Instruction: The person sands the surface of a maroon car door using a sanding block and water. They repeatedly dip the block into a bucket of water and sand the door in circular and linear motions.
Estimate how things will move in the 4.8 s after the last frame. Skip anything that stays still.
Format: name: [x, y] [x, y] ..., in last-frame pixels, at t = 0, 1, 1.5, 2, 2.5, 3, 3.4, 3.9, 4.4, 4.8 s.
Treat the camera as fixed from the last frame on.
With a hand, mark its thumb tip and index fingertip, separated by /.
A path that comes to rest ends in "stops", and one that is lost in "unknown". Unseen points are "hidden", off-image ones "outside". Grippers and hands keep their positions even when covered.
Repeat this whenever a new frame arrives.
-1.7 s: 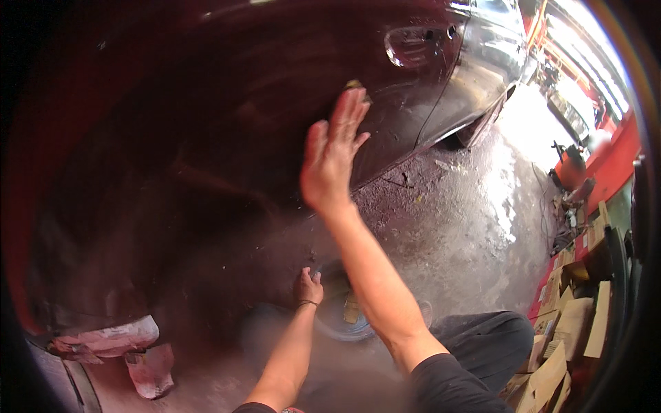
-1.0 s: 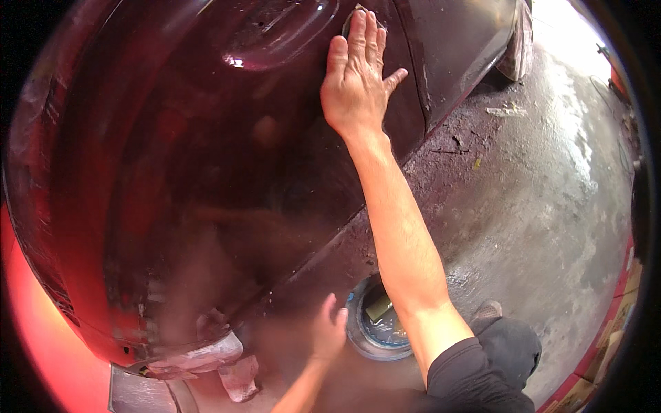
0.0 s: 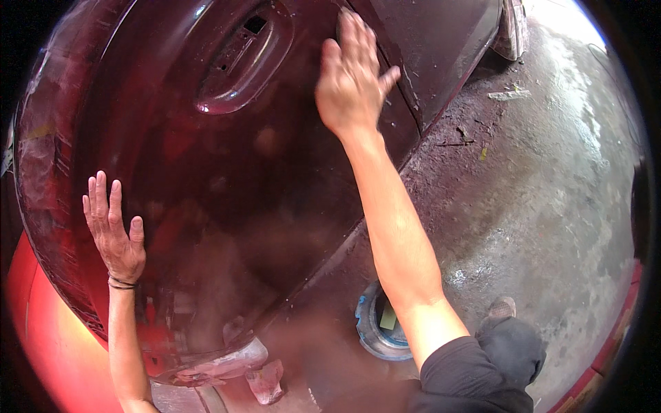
sanding block wrapped in dark sandpaper: [351, 28] [315, 30] [336, 56] [378, 65] [386, 88] [394, 107] [397, 117] [407, 116] stops
right hand: [330, 47]/[351, 19] [288, 63]/[310, 24] [312, 85]/[335, 49] [357, 77]/[380, 59] [364, 102]/[386, 83] [374, 118]/[394, 101] [378, 125]/[398, 108] [387, 123]/[407, 108] [385, 122]/[405, 104] [381, 126]/[403, 107]

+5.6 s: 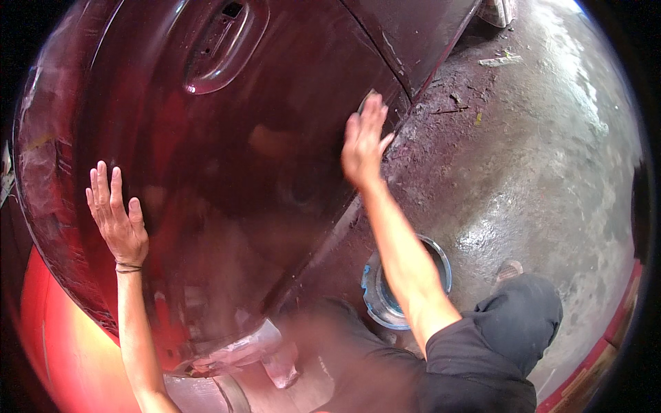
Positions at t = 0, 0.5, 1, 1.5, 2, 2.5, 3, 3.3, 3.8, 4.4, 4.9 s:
sanding block wrapped in dark sandpaper: [370, 105] [353, 88] [314, 50] [301, 21] [329, 28] [295, 32] [291, 37] outside [306, 2] [370, 51] [331, 107]
right hand: [351, 120]/[372, 99] [332, 106]/[357, 82] [293, 72]/[317, 42] [270, 50]/[293, 12] [300, 55]/[325, 22] [271, 67]/[292, 28] [273, 71]/[280, 30] [239, 28]/outside [282, 28]/outside [346, 60]/[370, 43] [316, 126]/[339, 97]

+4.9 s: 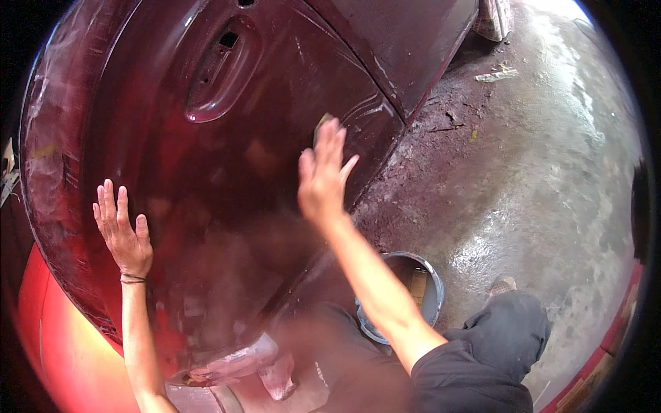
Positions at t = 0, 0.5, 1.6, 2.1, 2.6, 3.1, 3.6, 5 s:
sanding block wrapped in dark sandpaper: [325, 131] [346, 166] [366, 100] [340, 84] [388, 186] [466, 198] [348, 116] [304, 45]
left hand: [138, 212]/[122, 184] [137, 213]/[122, 185] [137, 212]/[122, 184] [136, 211]/[122, 182] [362, 284]/[364, 284] [419, 303]/[415, 300] [182, 115]/[185, 106] [163, 101]/[181, 51]
right hand: [311, 149]/[334, 121] [330, 173]/[352, 151] [347, 111]/[371, 93] [305, 114]/[334, 86] [396, 185]/[404, 167] [472, 196]/[476, 184] [337, 131]/[352, 101] [268, 83]/[287, 44]

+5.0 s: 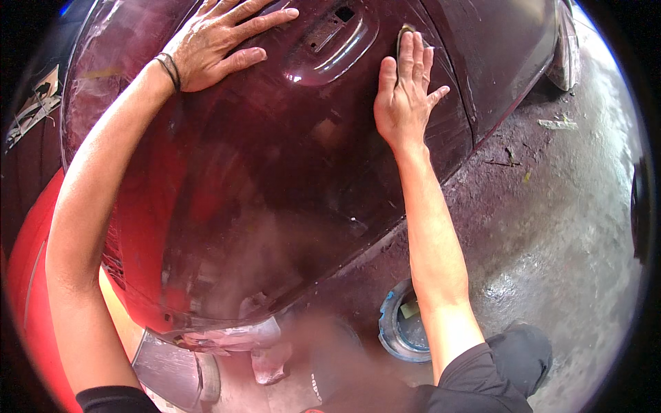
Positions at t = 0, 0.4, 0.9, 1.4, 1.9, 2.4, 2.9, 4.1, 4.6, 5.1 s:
sanding block wrapped in dark sandpaper: [411, 46] [396, 58] [435, 64] [427, 57] [439, 83] [461, 128] [469, 147] hidden hidden [447, 160]
left hand: [259, 54]/[291, 12] [266, 55]/[295, 14] [275, 48]/[302, 3] [271, 44]/[297, 3] [271, 41]/[298, 3] [275, 37]/outside [273, 35]/outside [258, 33]/outside unknown
right hand: [368, 71]/[394, 40] [362, 89]/[387, 56] [406, 81]/[429, 61] [404, 78]/[430, 56] [414, 96]/[438, 75] [443, 136]/[459, 128] [457, 144]/[467, 139] [454, 153]/[458, 153] [446, 162]/[458, 157] [421, 162]/[440, 152]

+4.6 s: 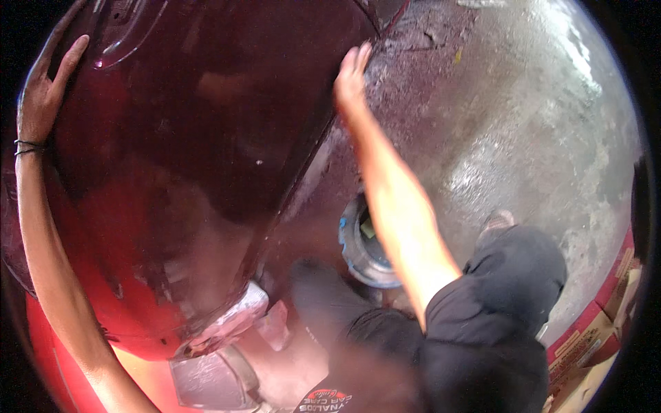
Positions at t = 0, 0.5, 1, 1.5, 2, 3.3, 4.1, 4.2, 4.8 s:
sanding block wrapped in dark sandpaper: hidden [343, 56] [292, 42] [254, 49] [269, 70] [323, 20] outside outside [334, 3]
right hand: [344, 59]/[359, 51] [311, 70]/[334, 51] [267, 77]/[294, 43] [232, 90]/[257, 47] [241, 105]/[266, 64] [301, 39]/[323, 13] outside outside [303, 20]/outside

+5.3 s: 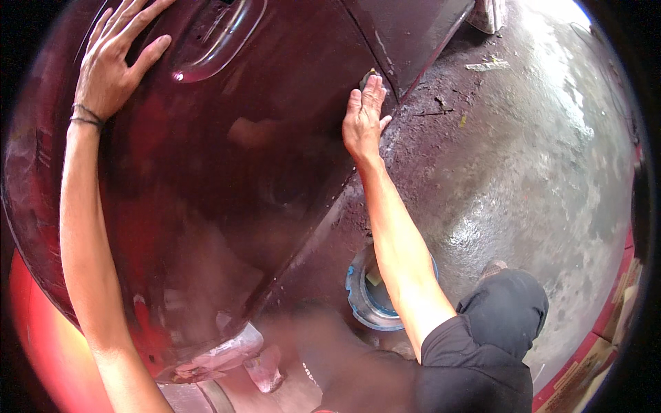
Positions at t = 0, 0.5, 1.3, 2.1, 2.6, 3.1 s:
sanding block wrapped in dark sandpaper: [372, 84] [368, 89] [328, 12] [259, 23] outside outside
right hand: [353, 97]/[373, 82] [340, 102]/[363, 85] [287, 43]/[323, 15] [232, 68]/[251, 19] [238, 26]/outside [283, 14]/outside

